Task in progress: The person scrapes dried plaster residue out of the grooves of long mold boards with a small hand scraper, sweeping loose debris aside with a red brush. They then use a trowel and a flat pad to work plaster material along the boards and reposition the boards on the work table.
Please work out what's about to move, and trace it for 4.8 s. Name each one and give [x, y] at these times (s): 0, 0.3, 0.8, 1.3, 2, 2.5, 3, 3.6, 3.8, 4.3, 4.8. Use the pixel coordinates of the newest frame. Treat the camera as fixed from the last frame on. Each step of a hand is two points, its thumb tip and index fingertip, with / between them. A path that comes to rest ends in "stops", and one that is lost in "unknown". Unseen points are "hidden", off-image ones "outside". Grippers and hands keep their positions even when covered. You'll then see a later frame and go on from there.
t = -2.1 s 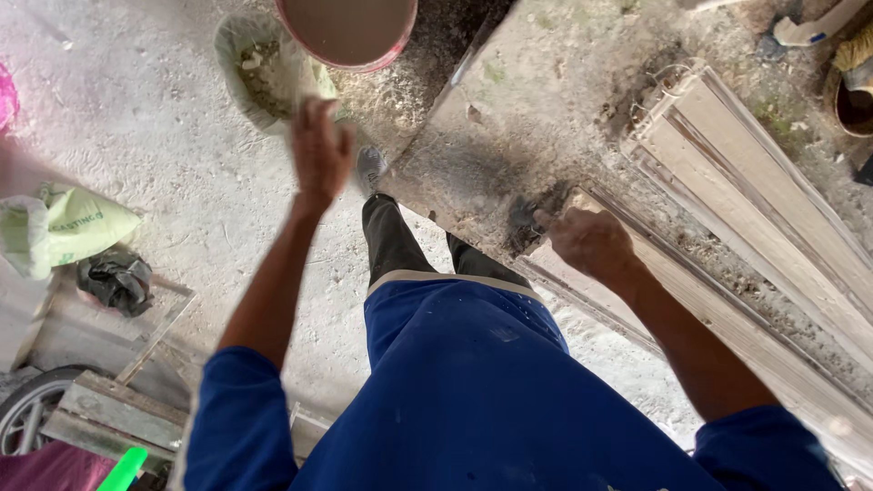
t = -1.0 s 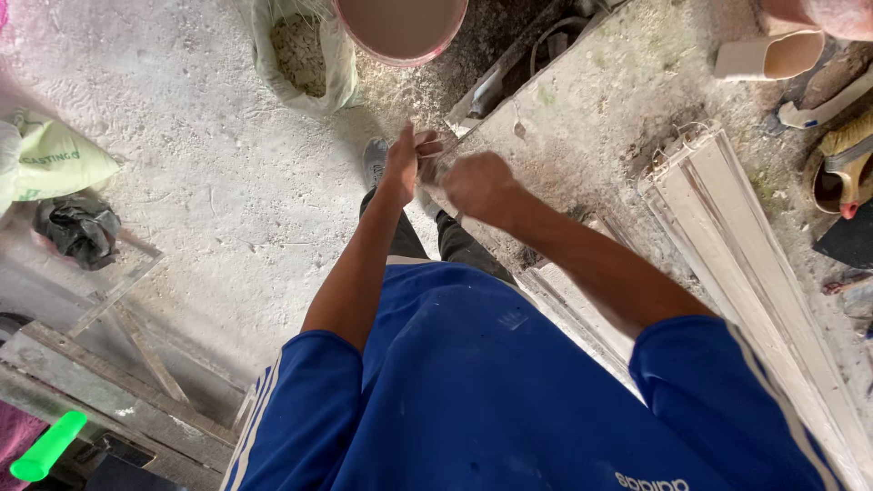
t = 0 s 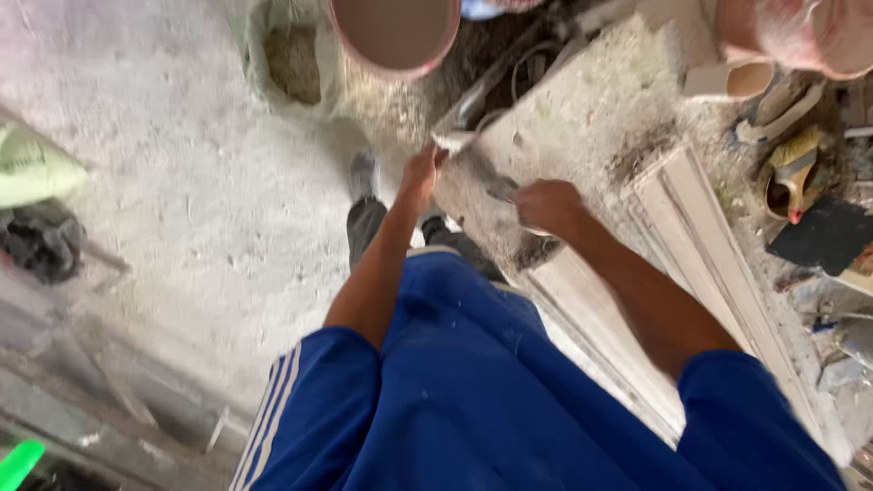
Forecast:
small metal hand scraper: [513, 196] [474, 157] [485, 267] [497, 344] [558, 376] [482, 308] [481, 301] [571, 391] [534, 350] [586, 396] [445, 295]
left hand: [436, 131]/[455, 145] [432, 128]/[456, 141] [320, 114]/[314, 135] [449, 167]/[424, 153] [500, 246]/[503, 230] [513, 300]/[555, 266] [509, 301]/[548, 264] [556, 338]/[582, 319] [546, 325]/[569, 306] [537, 318]/[563, 305] [544, 322]/[570, 308]
right hand: [516, 201]/[525, 208] [470, 158]/[487, 164] [478, 287]/[494, 267] [528, 331]/[505, 324] [589, 376]/[578, 363] [520, 319]/[510, 304] [520, 311]/[506, 302] [608, 401]/[600, 389] [563, 363]/[557, 359] [610, 409]/[609, 402] [460, 298]/[449, 288]

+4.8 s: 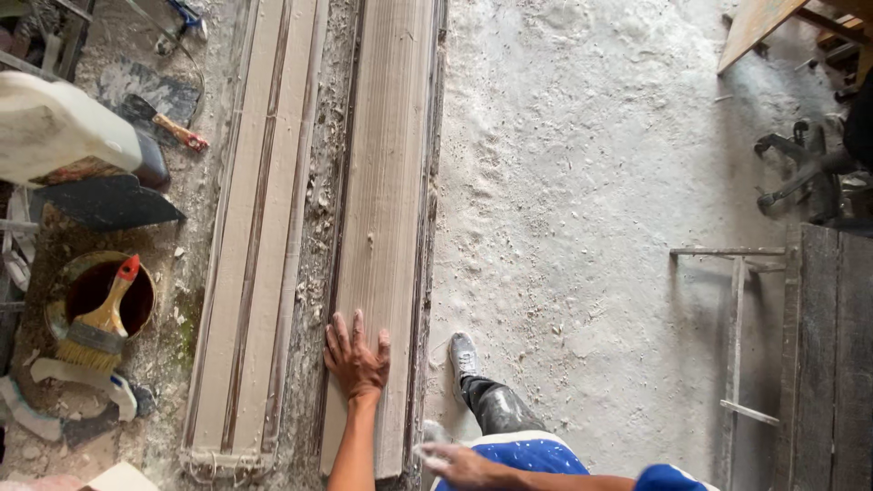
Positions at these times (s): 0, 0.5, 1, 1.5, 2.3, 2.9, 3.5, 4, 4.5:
small metal hand scraper: [434, 442] [445, 418] [448, 434] [447, 395] [416, 345] [430, 121] [436, 136] [426, 184] outside
left hand: [386, 328]/[356, 305] [390, 387]/[347, 363] [400, 398]/[352, 360] [397, 396]/[352, 358] [389, 391]/[347, 362] [394, 151]/[365, 130] [388, 159]/[363, 143] [389, 126]/[363, 116] [407, 113]/[379, 95]
right hand: [424, 440]/[429, 425] [443, 415]/[446, 408] [431, 420]/[437, 437] [439, 358]/[434, 370] [401, 310]/[395, 308] [417, 83]/[412, 101] [418, 97]/[424, 109] [415, 148]/[415, 144] outside

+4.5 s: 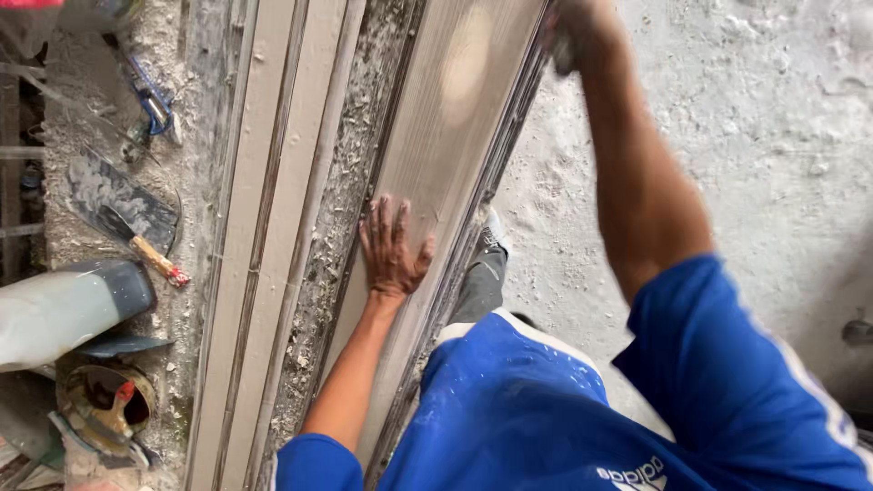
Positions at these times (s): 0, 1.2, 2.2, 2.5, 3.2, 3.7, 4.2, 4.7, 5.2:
small metal hand scraper: [561, 49] outside outside outside outside outside outside outside outside
left hand: [429, 240]/[402, 201] outside outside outside outside outside outside outside outside

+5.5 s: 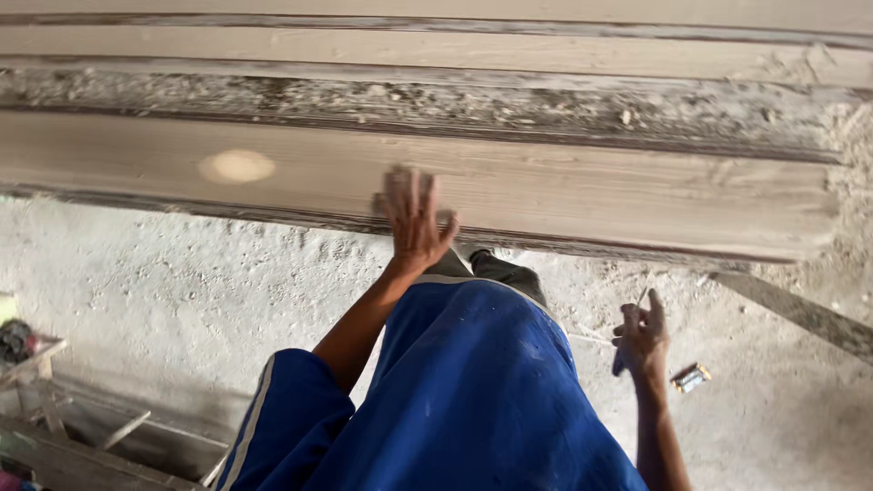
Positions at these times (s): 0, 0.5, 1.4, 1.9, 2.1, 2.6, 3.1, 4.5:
small metal hand scraper: [629, 334] [534, 152] [504, 104] [291, 77] [185, 71] outside outside outside
left hand: [456, 213]/[427, 173] [426, 190]/[363, 148] [393, 207]/[378, 164] [219, 200]/[222, 178] [159, 231]/[160, 220] [64, 222]/[74, 215] outside outside
right hand: [630, 307]/[650, 290] [534, 160]/[535, 144] [503, 104]/[520, 98] [281, 83]/[310, 85] [163, 67]/[197, 67] outside outside outside

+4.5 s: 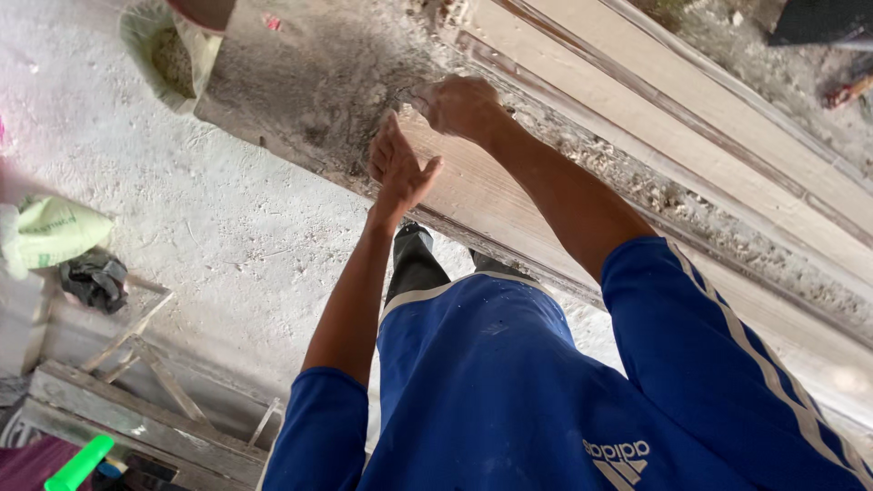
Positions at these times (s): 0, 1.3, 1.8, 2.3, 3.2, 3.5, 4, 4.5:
small metal hand scraper: [416, 100] [593, 355] [602, 353] [564, 340] [577, 347] [660, 344] [660, 266] [590, 192]
long wide plaster-filled mold board: [600, 252] [634, 313] [626, 299] [602, 292] [650, 313] [641, 298] [648, 279] [648, 279]
left hand: [455, 153]/[386, 97] [378, 160]/[362, 149] [363, 150]/[343, 146] [349, 115]/[321, 121] [389, 156]/[350, 152] [412, 177]/[369, 139] [476, 224]/[431, 157] [482, 225]/[449, 153]
right hand: [408, 103]/[418, 101] [641, 341]/[608, 343] [647, 340]/[608, 335] [602, 324]/[571, 318] [634, 360]/[607, 351] [647, 338]/[671, 335] [654, 281]/[656, 264] [592, 196]/[578, 171]

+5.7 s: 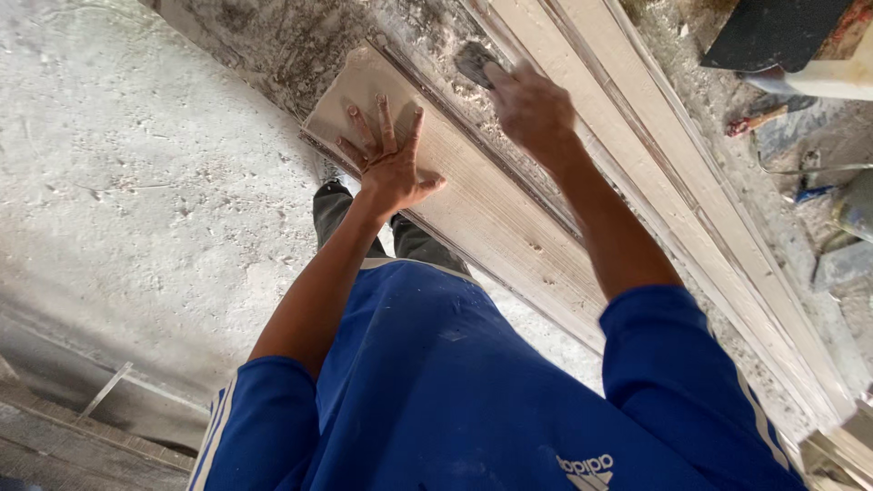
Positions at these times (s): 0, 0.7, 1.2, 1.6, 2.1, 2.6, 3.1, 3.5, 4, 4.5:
small metal hand scraper: [486, 72] [489, 96] outside outside [535, 269] [501, 236] [489, 257] stops
red hand brush: hidden outside hidden hidden hidden hidden hidden hidden hidden [762, 353]
left hand: [446, 186]/[419, 110] [460, 186]/[435, 112] [459, 188]/[435, 118] [458, 194]/[434, 118] [433, 228]/[420, 151] [401, 217]/[387, 146] [422, 203]/[369, 142] [408, 198]/[361, 133] [415, 200]/[377, 132] [430, 192]/[377, 145]
right hand: [493, 87]/[494, 72] [494, 110]/[486, 89] outside outside [527, 248]/[548, 243] [502, 261]/[509, 239] [505, 268]/[519, 245] [756, 258]/[753, 262] [822, 269]/[811, 265] [688, 342]/[683, 329]

